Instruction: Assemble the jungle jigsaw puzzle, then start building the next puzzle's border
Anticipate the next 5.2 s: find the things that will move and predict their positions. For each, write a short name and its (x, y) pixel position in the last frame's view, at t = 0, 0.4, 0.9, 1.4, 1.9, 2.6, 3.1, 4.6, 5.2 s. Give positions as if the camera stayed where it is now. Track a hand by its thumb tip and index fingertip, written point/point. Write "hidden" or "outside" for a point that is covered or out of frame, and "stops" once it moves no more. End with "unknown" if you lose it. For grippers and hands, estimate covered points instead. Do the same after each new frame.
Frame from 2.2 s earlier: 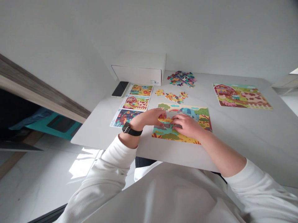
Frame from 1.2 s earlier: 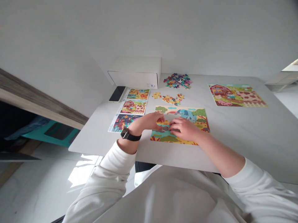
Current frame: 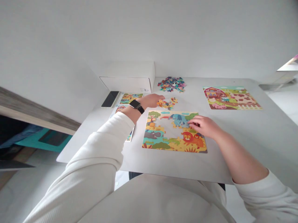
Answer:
orange and yellow puzzle piece: (162, 103) (161, 102) (160, 102) (164, 116) (173, 126) (178, 121) (177, 121) (159, 123) (158, 123)
left hand: (157, 104)/(165, 99) (157, 106)/(164, 97) (154, 105)/(160, 96) (158, 122)/(167, 109) (171, 131)/(176, 120) (152, 111)/(153, 116) (154, 114)/(154, 115) (152, 119)/(150, 121) (153, 122)/(152, 121)
right hand: (190, 124)/(188, 125) (190, 125)/(187, 125) (190, 125)/(187, 125) (185, 122)/(183, 117) (176, 124)/(176, 121) (181, 122)/(181, 119) (180, 119)/(180, 115) (164, 121)/(161, 119) (165, 123)/(162, 120)

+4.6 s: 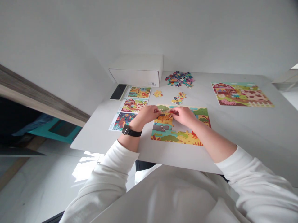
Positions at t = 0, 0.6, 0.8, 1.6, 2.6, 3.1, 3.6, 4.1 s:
yellow puzzle piece with dark markings: (182, 95) (182, 95) (182, 95) (182, 95) (182, 95) (182, 95) (183, 94) (191, 97)
left hand: (160, 112)/(158, 114) (160, 115)/(159, 115) (160, 115)/(160, 115) (165, 117)/(167, 114) (166, 118)/(166, 116) (166, 116)/(166, 116) (166, 116)/(167, 116) (165, 110)/(167, 110)
right hand: (172, 115)/(169, 113) (173, 117)/(169, 114) (172, 118)/(169, 118) (172, 119)/(168, 118) (182, 107)/(180, 105) (183, 97)/(185, 94) (183, 97)/(185, 94) (190, 98)/(196, 96)

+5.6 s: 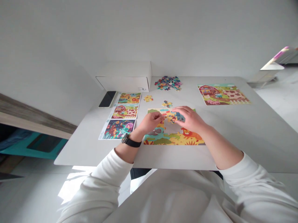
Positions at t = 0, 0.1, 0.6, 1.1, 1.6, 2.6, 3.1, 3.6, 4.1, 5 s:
yellow puzzle piece with dark markings: (170, 116) (175, 115) (181, 115) (178, 118) (169, 119) (168, 120) (168, 120) (168, 120) (167, 120) (169, 119)
left hand: (164, 117)/(162, 122) (163, 116)/(159, 121) (162, 114)/(157, 122) (158, 115)/(159, 112) (158, 118)/(160, 116) (160, 121)/(163, 120) (160, 121)/(163, 120) (161, 121)/(163, 120) (161, 122)/(164, 121) (162, 141)/(165, 120)
right hand: (176, 120)/(170, 112) (179, 116)/(175, 109) (184, 120)/(182, 114) (181, 122)/(178, 116) (171, 122)/(169, 118) (171, 123)/(167, 119) (172, 123)/(169, 119) (172, 123)/(169, 121) (172, 122)/(169, 123) (186, 139)/(179, 120)

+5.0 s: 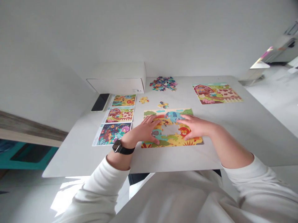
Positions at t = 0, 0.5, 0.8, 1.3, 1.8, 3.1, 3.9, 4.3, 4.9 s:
yellow and blue puzzle piece: (163, 105) (163, 105) (163, 105) (163, 105) (163, 100) (171, 120) (170, 126) stops
left hand: (160, 143)/(162, 121) (161, 140)/(165, 119) (161, 139)/(164, 120) (158, 117)/(159, 116) (156, 116)/(158, 115) (168, 127)/(169, 117) (165, 131)/(167, 122) (166, 130)/(167, 124) (166, 130)/(167, 125)
right hand: (185, 140)/(176, 120) (188, 142)/(176, 121) (188, 140)/(177, 121) (166, 105)/(167, 100) (165, 102)/(165, 98) (173, 121)/(173, 116) (172, 130)/(169, 126) stops

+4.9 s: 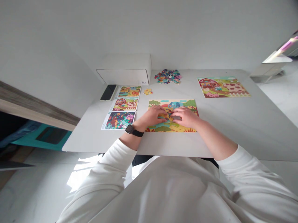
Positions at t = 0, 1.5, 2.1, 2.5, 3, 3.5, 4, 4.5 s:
yellow puzzle piece: (148, 92) (148, 92) (148, 92) (149, 92) (149, 93) (169, 105) (174, 112) (177, 113)
left hand: (166, 121)/(168, 116) (166, 119)/(167, 116) (170, 122)/(167, 115) (150, 96)/(150, 91) (148, 97)/(147, 89) (167, 110)/(169, 99) (172, 117)/(175, 108) (173, 118)/(174, 108)
right hand: (173, 120)/(170, 118) (173, 120)/(170, 121) (173, 121)/(171, 122) (173, 119)/(170, 120) (183, 108)/(179, 108) (183, 104)/(181, 102) (178, 110)/(177, 108) (179, 115)/(178, 109)

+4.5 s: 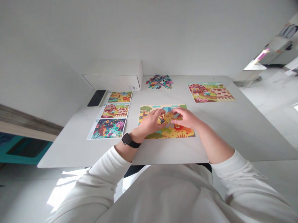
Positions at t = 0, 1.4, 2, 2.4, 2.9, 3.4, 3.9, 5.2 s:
jungle jigsaw puzzle: (165, 121) (165, 121) (165, 121) (164, 122) (162, 121) (181, 125) (215, 121) (208, 105)
yellow puzzle piece: (169, 118) (167, 123) (167, 123) (167, 122) (165, 122) (184, 126) (219, 122) (211, 106)
left hand: (165, 124)/(166, 114) (163, 128)/(164, 124) (162, 129)/(163, 125) (157, 133)/(162, 121) (142, 136)/(152, 122) (162, 140)/(170, 129) (206, 136)/(208, 125) (198, 117)/(202, 109)
right hand: (171, 121)/(170, 115) (171, 127)/(168, 124) (173, 126)/(170, 124) (170, 124)/(168, 118) (171, 126)/(171, 115) (192, 129)/(191, 119) (233, 124)/(232, 118) (224, 106)/(223, 103)

